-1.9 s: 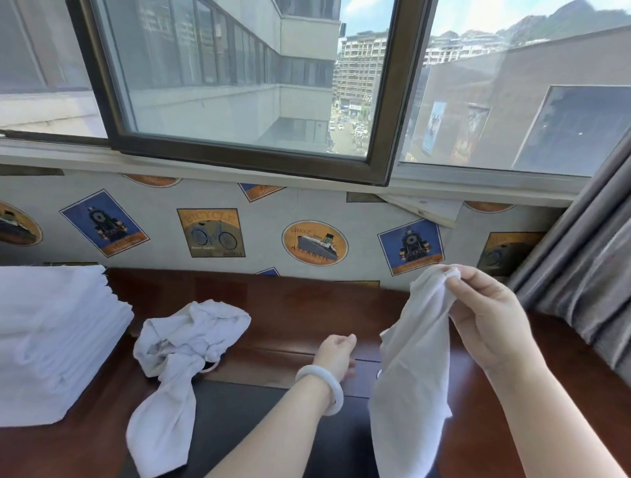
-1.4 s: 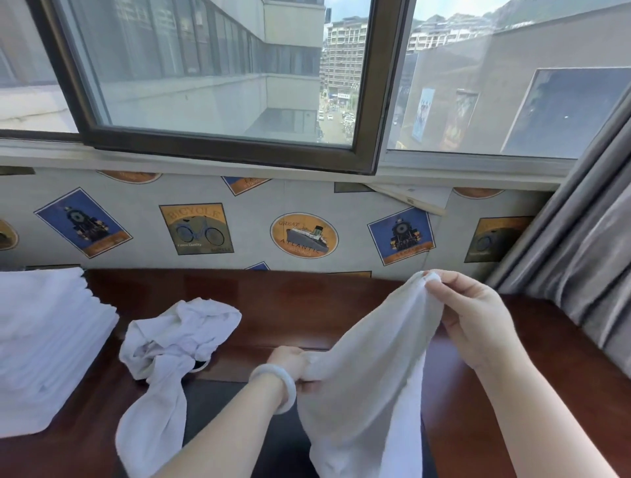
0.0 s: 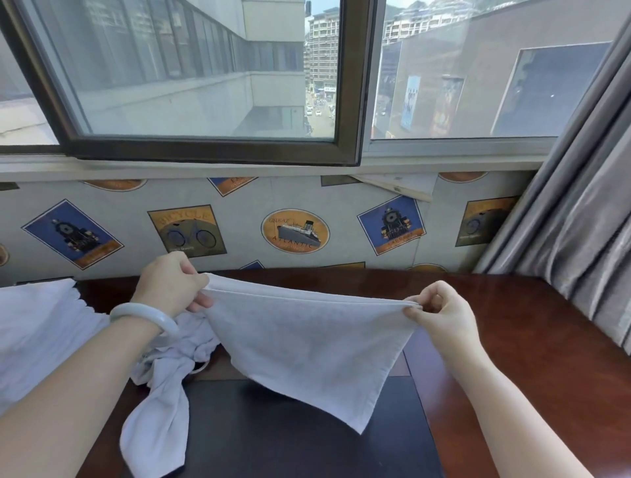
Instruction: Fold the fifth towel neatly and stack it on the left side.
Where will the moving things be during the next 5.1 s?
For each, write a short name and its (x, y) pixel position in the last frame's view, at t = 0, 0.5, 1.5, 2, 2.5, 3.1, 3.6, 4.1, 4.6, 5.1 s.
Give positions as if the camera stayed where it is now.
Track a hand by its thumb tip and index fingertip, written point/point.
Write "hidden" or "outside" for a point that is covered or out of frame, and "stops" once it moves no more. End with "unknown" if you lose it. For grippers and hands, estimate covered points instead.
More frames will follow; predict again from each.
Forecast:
white hand towel: (311, 340) (307, 349) (318, 438) (329, 457) (328, 454) (327, 443) (327, 451) (333, 430) (329, 452) (320, 453)
left hand: (198, 278)/(194, 279) (223, 281)/(227, 274) outside outside (263, 452)/(254, 425) (264, 453)/(253, 421) (264, 449)/(252, 418) (264, 449)/(252, 417) (263, 448)/(252, 418) (267, 396)/(263, 376)
right hand: (407, 312)/(417, 307) (392, 289)/(393, 285) outside outside (249, 370)/(252, 366) (265, 368)/(258, 363) (247, 375)/(243, 379) (257, 352)/(251, 352) (268, 381)/(260, 362) (309, 399)/(308, 372)

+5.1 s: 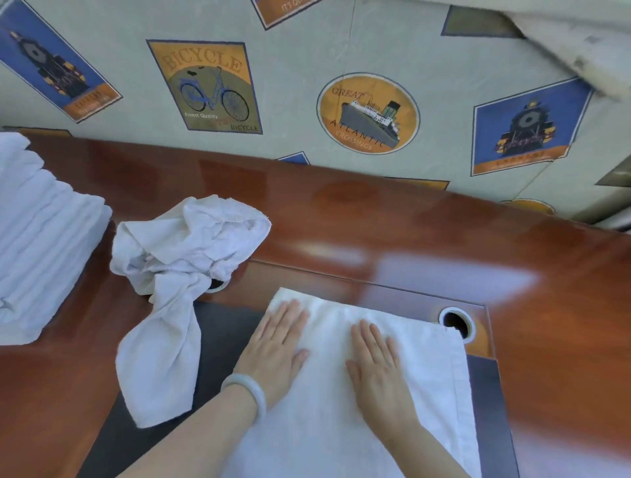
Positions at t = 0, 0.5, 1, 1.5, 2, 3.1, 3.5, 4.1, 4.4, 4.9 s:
white hand towel: (350, 399) (350, 399) (350, 399) (350, 399) (350, 399) (350, 399) (350, 399) (352, 406) (352, 458) (349, 471)
left hand: (303, 348)/(298, 316) (311, 323)/(298, 291) (336, 384)/(338, 347) (347, 448)/(346, 402) outside/(317, 432) outside outside/(264, 456) outside outside (239, 462)/(245, 462)
right hand: (355, 359)/(359, 325) (404, 347)/(419, 317) (347, 382)/(352, 346) (365, 428)/(375, 389) outside/(409, 434) outside/(382, 473) outside outside outside outside

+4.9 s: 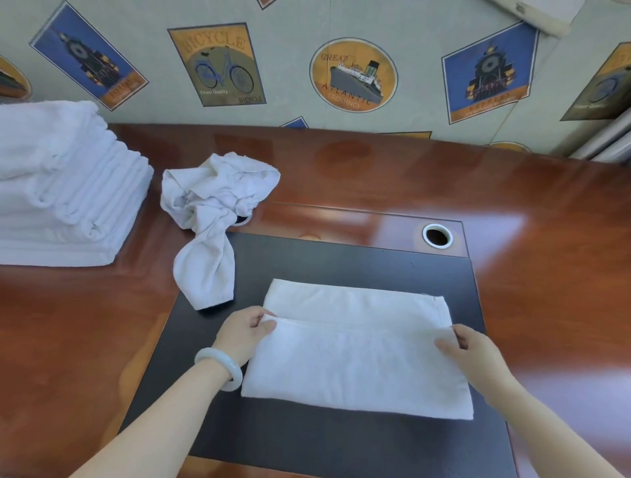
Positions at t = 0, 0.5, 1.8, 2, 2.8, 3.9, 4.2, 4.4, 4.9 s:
white hand towel: (357, 350) (360, 341) (365, 331) (365, 334) (360, 331) stops
left hand: (272, 323)/(276, 323) (275, 285)/(280, 289) (262, 297)/(262, 287) (261, 327)/(260, 316) (313, 311)/(315, 283) (315, 318)/(314, 288) stops
right hand: (438, 344)/(442, 347) (438, 294)/(432, 300) (306, 306)/(295, 282) (281, 298)/(275, 272) (328, 301)/(329, 277) (417, 353)/(425, 319) (460, 357)/(474, 342) (456, 382)/(469, 387) (472, 355)/(470, 356)

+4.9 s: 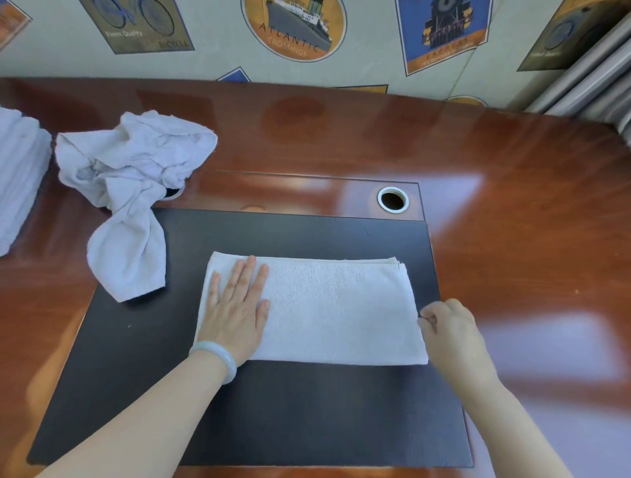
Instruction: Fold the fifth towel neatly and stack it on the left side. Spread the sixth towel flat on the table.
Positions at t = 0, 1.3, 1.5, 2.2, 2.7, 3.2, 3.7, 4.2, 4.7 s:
white hand towel: (310, 309) (306, 305) (259, 274) outside outside outside outside stops
white terry towel: (132, 199) (132, 199) (132, 199) (132, 199) (132, 199) (132, 199) (132, 199) (137, 186) (101, 136)
left hand: (259, 298)/(257, 263) (197, 285)/(205, 286) (127, 245)/(134, 240) outside outside outside outside (79, 147)/(47, 105) (63, 30)/(63, 15)
right hand: (425, 322)/(423, 322) (381, 274)/(383, 271) (327, 224)/(329, 214) outside outside outside (28, 122)/(34, 131) (147, 166)/(156, 161) (160, 32)/(133, 24)

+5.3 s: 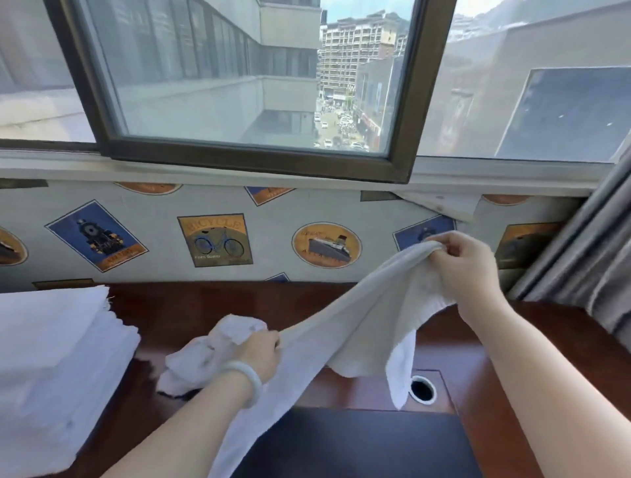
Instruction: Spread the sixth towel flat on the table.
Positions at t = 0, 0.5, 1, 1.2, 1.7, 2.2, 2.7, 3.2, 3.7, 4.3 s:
white terry towel: (340, 325) (369, 306) (355, 452) (356, 457) (356, 446) (377, 475) (372, 477) outside outside (404, 456)
left hand: (278, 340)/(277, 348) (280, 306)/(287, 304) outside outside outside (264, 443)/(265, 451) (363, 463)/(365, 472) (383, 471)/outside (345, 470)/(355, 472) (282, 401)/(288, 391)
right hand: (435, 252)/(422, 246) (539, 345)/(516, 324) outside outside outside outside (379, 464)/outside (391, 473)/(393, 473) (413, 450)/(409, 439) (554, 384)/(554, 390)

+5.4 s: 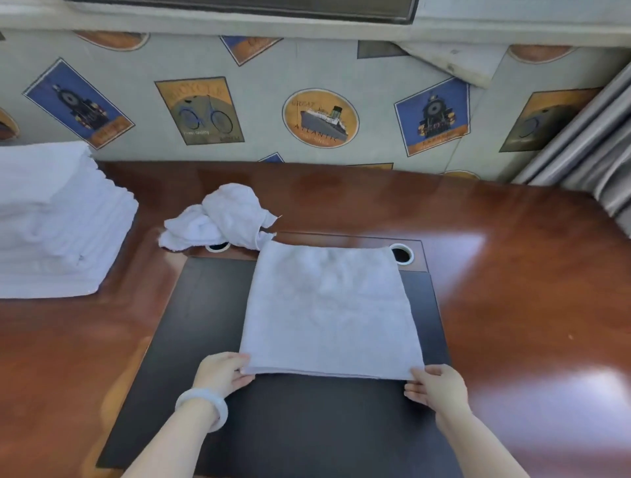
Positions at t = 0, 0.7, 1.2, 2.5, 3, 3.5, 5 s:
white terry towel: (330, 310) (330, 339) stops
left hand: (249, 366)/(249, 364) (303, 364)/(302, 329) (272, 357)/(262, 347) (290, 273)/(275, 260) (273, 270)/(259, 254) (265, 273)/(256, 258) (264, 375)/(257, 353)
right hand: (414, 373)/(421, 373) (339, 366)/(333, 353) (419, 366)/(403, 350) (363, 271)/(379, 261) (377, 276)/(390, 260) (388, 279)/(401, 265) (402, 386)/(413, 348)

